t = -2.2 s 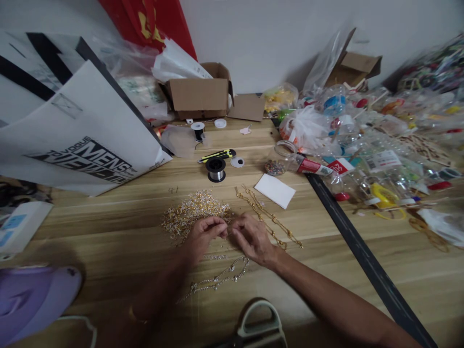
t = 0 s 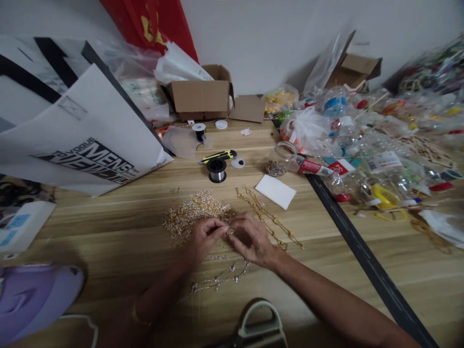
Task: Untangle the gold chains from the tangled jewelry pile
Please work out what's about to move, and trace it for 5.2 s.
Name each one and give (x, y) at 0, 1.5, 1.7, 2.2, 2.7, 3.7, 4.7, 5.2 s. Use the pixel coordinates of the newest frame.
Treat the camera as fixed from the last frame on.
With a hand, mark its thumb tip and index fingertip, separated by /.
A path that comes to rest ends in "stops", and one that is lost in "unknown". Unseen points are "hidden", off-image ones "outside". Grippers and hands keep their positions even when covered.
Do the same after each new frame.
left hand: (228, 228)/(225, 235) (220, 203)/(219, 207) (221, 202)/(219, 206) (221, 203)/(221, 205) (219, 209)/(217, 210) (226, 226)/(223, 225) (228, 231)/(224, 224) (228, 231)/(223, 227)

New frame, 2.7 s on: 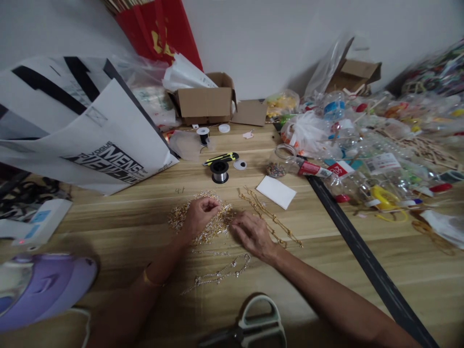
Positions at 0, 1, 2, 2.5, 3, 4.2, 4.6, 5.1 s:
left hand: (222, 208)/(220, 208) (227, 222)/(225, 222) (229, 228)/(226, 222) (229, 228)/(225, 224) (231, 228)/(226, 226) (230, 226)/(229, 221) (229, 222)/(227, 222) (230, 224)/(227, 226)

